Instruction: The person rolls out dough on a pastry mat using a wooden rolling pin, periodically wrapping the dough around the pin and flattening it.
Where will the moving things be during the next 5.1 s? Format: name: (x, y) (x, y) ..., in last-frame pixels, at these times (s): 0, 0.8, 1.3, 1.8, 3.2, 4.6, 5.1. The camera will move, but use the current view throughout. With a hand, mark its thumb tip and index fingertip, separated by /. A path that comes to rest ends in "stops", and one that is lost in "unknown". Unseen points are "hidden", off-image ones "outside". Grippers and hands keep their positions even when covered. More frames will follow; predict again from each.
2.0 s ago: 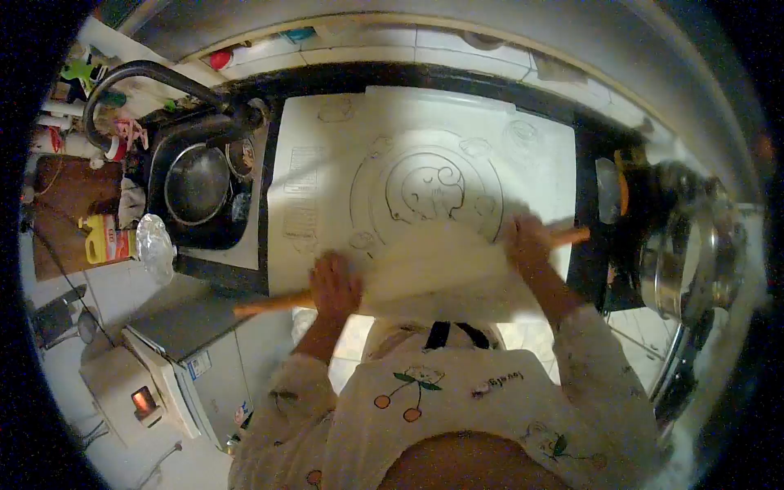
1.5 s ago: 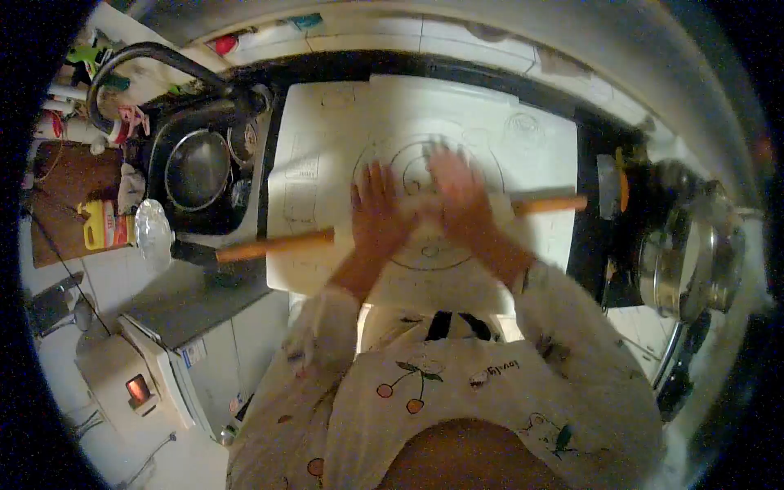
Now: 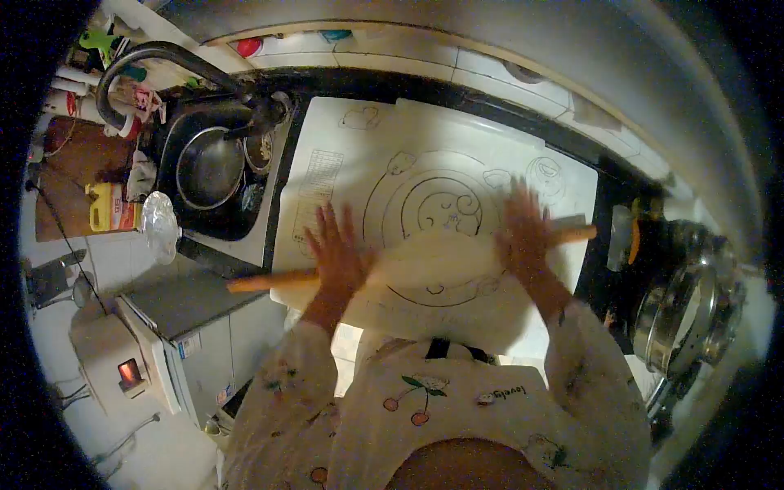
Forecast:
long wooden rolling pin: (423, 261) (416, 216) (404, 292) (413, 320) (410, 272) (421, 238) (409, 270)
pale dough sheet: (431, 260) (426, 186) (420, 215) (446, 230) (438, 221) (445, 206) (442, 215)
left hand: (370, 241)/(339, 207) (363, 216)/(335, 183) (424, 318)/(418, 284) (400, 331)/(404, 315) (391, 282)/(393, 265) (439, 240)/(435, 199) (435, 283)/(437, 236)
right hand: (503, 221)/(512, 193) (509, 183)/(516, 184) (430, 158)/(437, 144) (497, 162)/(507, 158) (438, 324)/(437, 320) (438, 239)/(455, 205) (436, 279)/(448, 249)

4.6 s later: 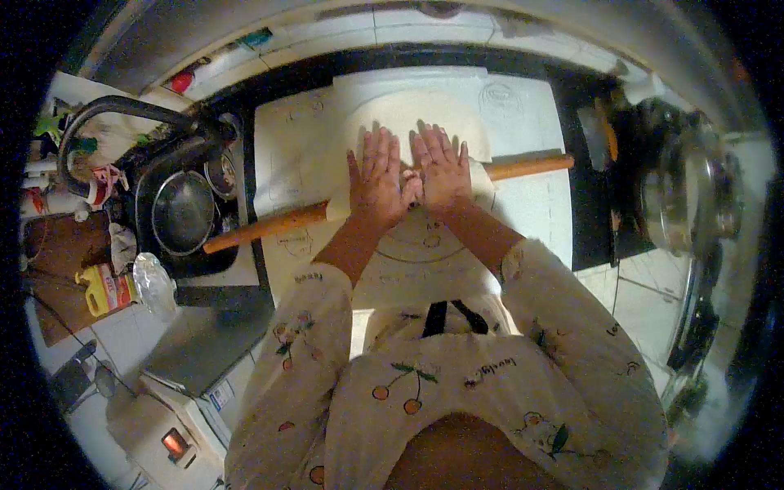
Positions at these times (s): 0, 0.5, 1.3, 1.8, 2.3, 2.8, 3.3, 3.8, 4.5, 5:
long wooden rolling pin: (398, 194) (399, 231) (408, 232) (400, 202) (397, 210) (394, 185) (393, 181) (388, 165) (403, 225) (416, 286)
pale dough sheet: (412, 157) (413, 168) (412, 169) (407, 155) (406, 161) (404, 150) (404, 149) (401, 140) (409, 170) (407, 183)
left hand: (417, 190)/(398, 152) (429, 234)/(413, 186) (403, 230)/(378, 189) (400, 192)/(380, 165) (404, 216)/(369, 175) (378, 177)/(339, 142) (371, 178)/(333, 143) (377, 174)/(339, 136) (406, 276)/(366, 239) (407, 298)/(397, 278)
right hand: (415, 190)/(419, 150) (429, 231)/(430, 198) (454, 226)/(458, 186) (426, 189)/(427, 150) (434, 197)/(435, 154) (440, 147)/(446, 102) (452, 144)/(459, 102) (443, 149)/(444, 106) (483, 235)/(479, 199) (416, 113)/(427, 92)

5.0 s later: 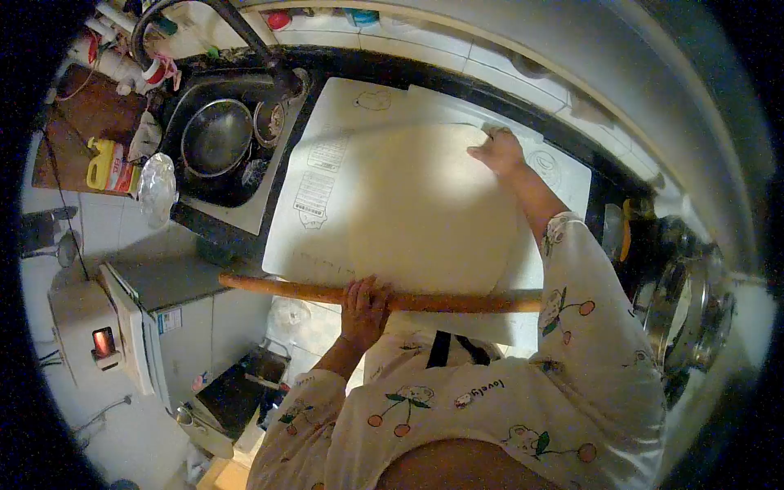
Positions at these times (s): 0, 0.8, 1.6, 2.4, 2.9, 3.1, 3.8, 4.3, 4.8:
long wooden rolling pin: (402, 301) (391, 298) (378, 289) (357, 279) (376, 282) (398, 272) (443, 206) (437, 222) (422, 257)
left hand: (389, 309)/(388, 287) (377, 306)/(383, 293) (379, 302)/(387, 285) (382, 298)/(390, 283) (385, 295)/(394, 278) (389, 282)/(391, 263) (402, 184)/(396, 148) (404, 229)/(387, 185) (401, 277)/(404, 249)
right hand: (468, 150)/(485, 136) (521, 219)/(527, 215) (487, 192)/(491, 194) (372, 208)/(367, 202) (363, 264)/(365, 233) (472, 283)/(494, 249) (511, 185)/(529, 166) (502, 226)/(521, 201) (443, 314)/(442, 306)

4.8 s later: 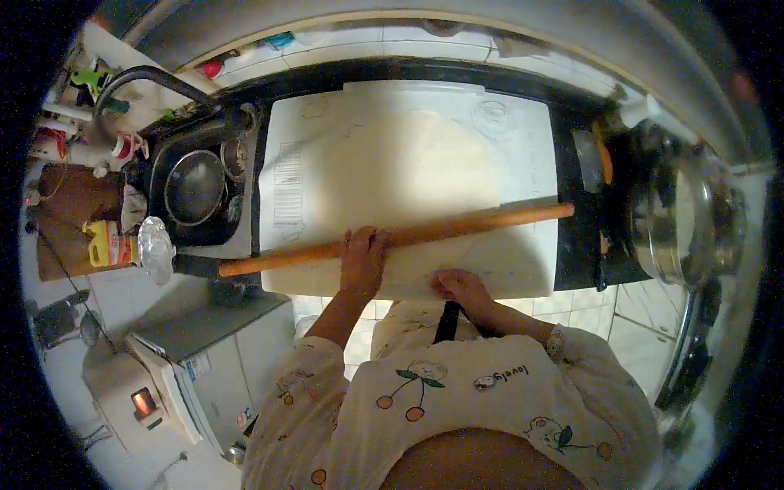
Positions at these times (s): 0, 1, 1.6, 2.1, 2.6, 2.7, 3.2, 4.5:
long wooden rolling pin: (402, 236) (371, 225) (391, 256) (396, 235) (397, 228) (406, 251) (390, 193) (379, 162)
pale dough sheet: (408, 196) (387, 173) (408, 188) (412, 190) (409, 177) (412, 188) (406, 163) (397, 144)
left hand: (388, 261)/(382, 233) (405, 226)/(397, 201) (414, 261)/(407, 234) (421, 224)/(399, 188) (412, 193)/(382, 161) (426, 229)/(399, 193) (396, 206)/(365, 168) (358, 164)/(326, 134)
right hand: (438, 285)/(437, 277) (439, 201)/(433, 205) (433, 252)/(425, 230) (412, 221)/(409, 190) (406, 188)/(405, 154) (417, 222)/(414, 191) (431, 172)/(424, 141) (445, 129)/(446, 98)

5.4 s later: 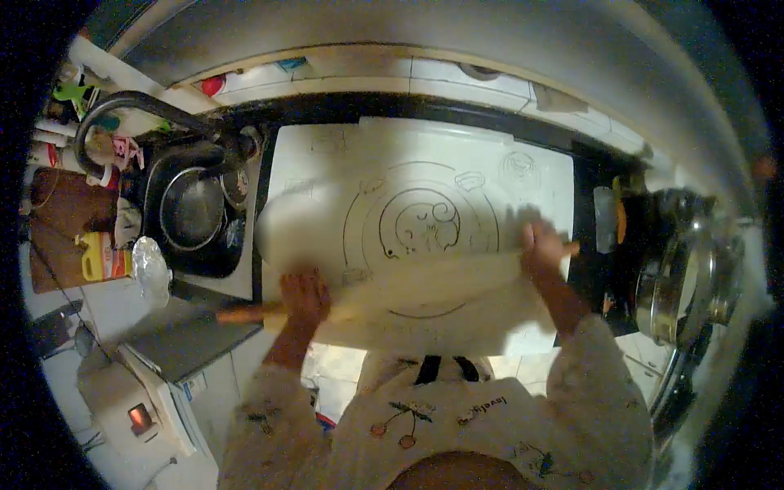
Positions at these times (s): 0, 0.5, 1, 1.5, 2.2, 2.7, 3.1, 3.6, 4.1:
long wooden rolling pin: (410, 287) (401, 220) (400, 208) (390, 210) (390, 284) (388, 297) (368, 282) (363, 318) (369, 326)
pale dough sheet: (423, 284) (414, 217) (420, 201) (404, 200) (402, 238) (408, 234) (411, 229) (407, 240) (407, 240)
left hand: (321, 281)/(312, 270) (297, 228)/(286, 214) (340, 219)/(330, 201) (382, 169)/(370, 156) (424, 293)/(415, 261) (411, 305)/(417, 284) (403, 307)/(409, 289) (382, 338)/(377, 318) (374, 342)/(378, 327)
right hand: (524, 232)/(532, 232) (532, 170)/(532, 175) (504, 184)/(503, 176) (412, 194)/(417, 170) (405, 207)/(401, 177) (411, 154)/(423, 146) (435, 170)/(438, 146) (418, 196)/(406, 173) (465, 208)/(471, 177)

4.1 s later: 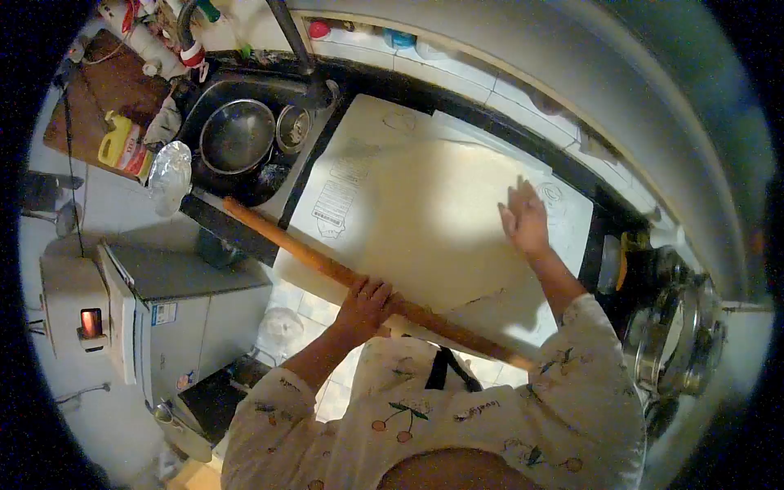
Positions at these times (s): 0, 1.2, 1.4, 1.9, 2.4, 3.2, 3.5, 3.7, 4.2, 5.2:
long wooden rolling pin: (382, 298) (423, 262) (418, 267) (434, 257) (442, 268) (421, 305) (420, 312) (418, 318) (423, 323) (425, 320)
pale dough sheet: (447, 227) (447, 227) (450, 212) (459, 208) (461, 230) (456, 244) stops
left hand: (386, 312)/(395, 297) (437, 272)/(435, 257) (451, 294)/(448, 268) (447, 269)/(453, 247) (460, 251)/(446, 216) (363, 332)/(367, 318) (376, 340)/(380, 323) (375, 306)/(380, 292) (359, 291)/(370, 283) (381, 337)/(385, 307)
right hand: (504, 212)/(514, 188) (485, 280)/(480, 276) (481, 269)/(475, 272) (470, 267)/(467, 243) (465, 244)/(474, 214) (453, 324)/(455, 300) (451, 329)/(449, 307) (451, 335)/(449, 312) (450, 340)/(448, 319) (446, 332)/(450, 307)

